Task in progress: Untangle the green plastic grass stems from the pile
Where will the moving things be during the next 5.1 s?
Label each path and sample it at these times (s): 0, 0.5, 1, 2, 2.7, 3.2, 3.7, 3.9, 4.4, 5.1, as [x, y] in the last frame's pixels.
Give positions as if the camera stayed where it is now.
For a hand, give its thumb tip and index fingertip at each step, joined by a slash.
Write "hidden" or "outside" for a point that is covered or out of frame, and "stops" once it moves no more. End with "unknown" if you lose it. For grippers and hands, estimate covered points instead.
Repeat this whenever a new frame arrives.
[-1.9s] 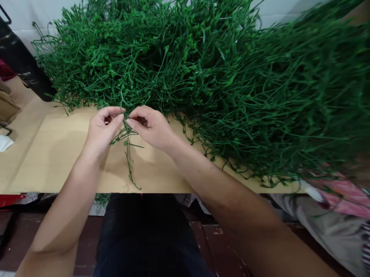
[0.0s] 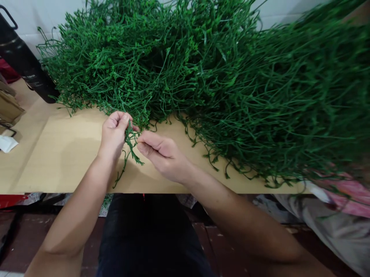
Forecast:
green plastic grass stem: hidden hidden hidden hidden [148, 129] [151, 147] [172, 137] [164, 128] [150, 146] [172, 155]
left hand: [132, 111]/[130, 121] [119, 105]/[116, 114] [135, 114]/[128, 121] [132, 115]/[129, 119] [129, 115]/[126, 118] [127, 118]/[126, 122] [131, 117]/[131, 121] [129, 116]/[128, 120] [128, 117]/[127, 122] [116, 111]/[115, 117]
right hand: [139, 143]/[148, 155] [149, 157]/[150, 168] unknown

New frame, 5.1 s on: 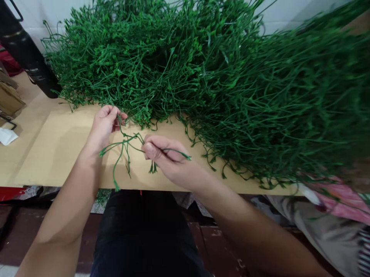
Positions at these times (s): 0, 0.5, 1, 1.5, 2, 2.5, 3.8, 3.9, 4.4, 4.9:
tangled green plastic grass sprig: [124, 140] [127, 138] [126, 143] [124, 146] [124, 147] [123, 148] [127, 147] [128, 147] [124, 143] [130, 145]
green plastic grass stem: [172, 151] [180, 136] [186, 134] [178, 133] [194, 128] [335, 99] [181, 131] [187, 128] [169, 131] [165, 129]
left hand: [118, 108]/[117, 113] [120, 106]/[118, 113] [134, 111]/[130, 119] [149, 129]/[144, 127] [145, 121]/[140, 124] [147, 121]/[144, 122] [145, 127]/[142, 124] [146, 127]/[142, 125] [134, 115]/[130, 116] [139, 124]/[137, 125]
right hand: [142, 145]/[152, 160] [154, 135]/[156, 140] [157, 134]/[152, 128] [152, 133]/[152, 134] [164, 125]/[165, 129] [224, 119]/[226, 120] [161, 131]/[159, 133] [165, 128]/[164, 131] [147, 133]/[147, 133] [137, 127]/[145, 137]

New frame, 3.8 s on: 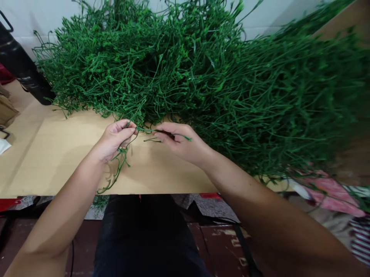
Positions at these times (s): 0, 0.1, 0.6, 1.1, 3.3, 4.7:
green plastic grass stem: [175, 135] [180, 132] [163, 136] [158, 134] hidden hidden
left hand: [139, 132]/[136, 130] [141, 132]/[136, 130] [129, 120]/[125, 122] [133, 129]/[131, 130] [141, 130]/[135, 134] [140, 125]/[134, 134]
right hand: [155, 135]/[153, 137] [159, 133]/[158, 135] [141, 138]/[142, 137] [131, 133]/[140, 142] [177, 125]/[178, 125] [173, 114]/[173, 119]

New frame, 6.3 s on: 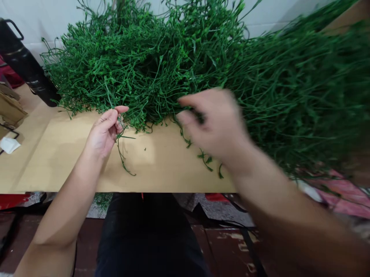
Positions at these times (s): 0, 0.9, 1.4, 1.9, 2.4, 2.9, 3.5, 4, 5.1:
tangled green plastic grass sprig: [120, 138] [108, 139] [101, 137] [25, 175] hidden hidden hidden hidden hidden
left hand: [117, 110]/[123, 112] [97, 107]/[99, 112] [80, 102]/[89, 106] [35, 180]/[42, 181] unknown
right hand: [161, 124]/[161, 113] [118, 169]/[132, 177] [214, 123]/[217, 143] [325, 110]/[305, 120] [354, 83]/[344, 81] outside [150, 89]/[146, 77] [148, 108]/[144, 99] [166, 139]/[156, 132]

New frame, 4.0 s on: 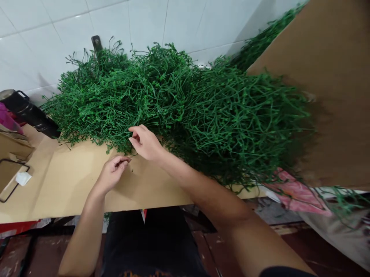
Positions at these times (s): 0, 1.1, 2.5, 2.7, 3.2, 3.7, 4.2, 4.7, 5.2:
tangled green plastic grass sprig: hidden [131, 156] [133, 178] [131, 177] [126, 172] [134, 180] [140, 177] [139, 175] [136, 173]
left hand: [127, 162]/[130, 161] [131, 153]/[131, 151] [129, 181]/[131, 174] [125, 179]/[127, 173] [123, 180]/[124, 175] [132, 187]/[134, 192] [137, 185]/[136, 179] [131, 180]/[134, 182] [131, 182]/[133, 185]
right hand: [131, 140]/[127, 133] [143, 168]/[136, 163] [139, 170]/[142, 171] [143, 171]/[145, 171] [144, 170]/[143, 171] [139, 174]/[139, 175] [140, 174]/[141, 176] [141, 175]/[141, 179] [139, 173]/[143, 174]

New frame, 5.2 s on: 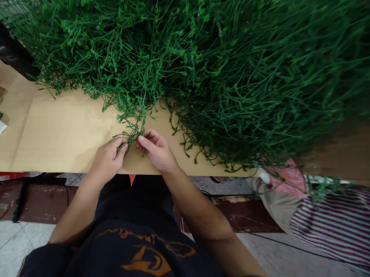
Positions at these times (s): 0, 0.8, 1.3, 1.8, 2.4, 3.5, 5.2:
tangled green plastic grass sprig: [134, 136] [137, 135] [143, 134] [150, 132] [139, 129] [135, 132] [131, 128]
green plastic grass stem: hidden [155, 175] [252, 158] hidden hidden hidden hidden
left hand: [127, 146]/[128, 149] [149, 175]/[147, 185] [231, 157]/[225, 168] [153, 122]/[159, 119] [144, 112]/[141, 115] [138, 118]/[134, 118] [129, 115]/[133, 116]
right hand: [139, 137]/[142, 139] [136, 124]/[136, 131] unknown

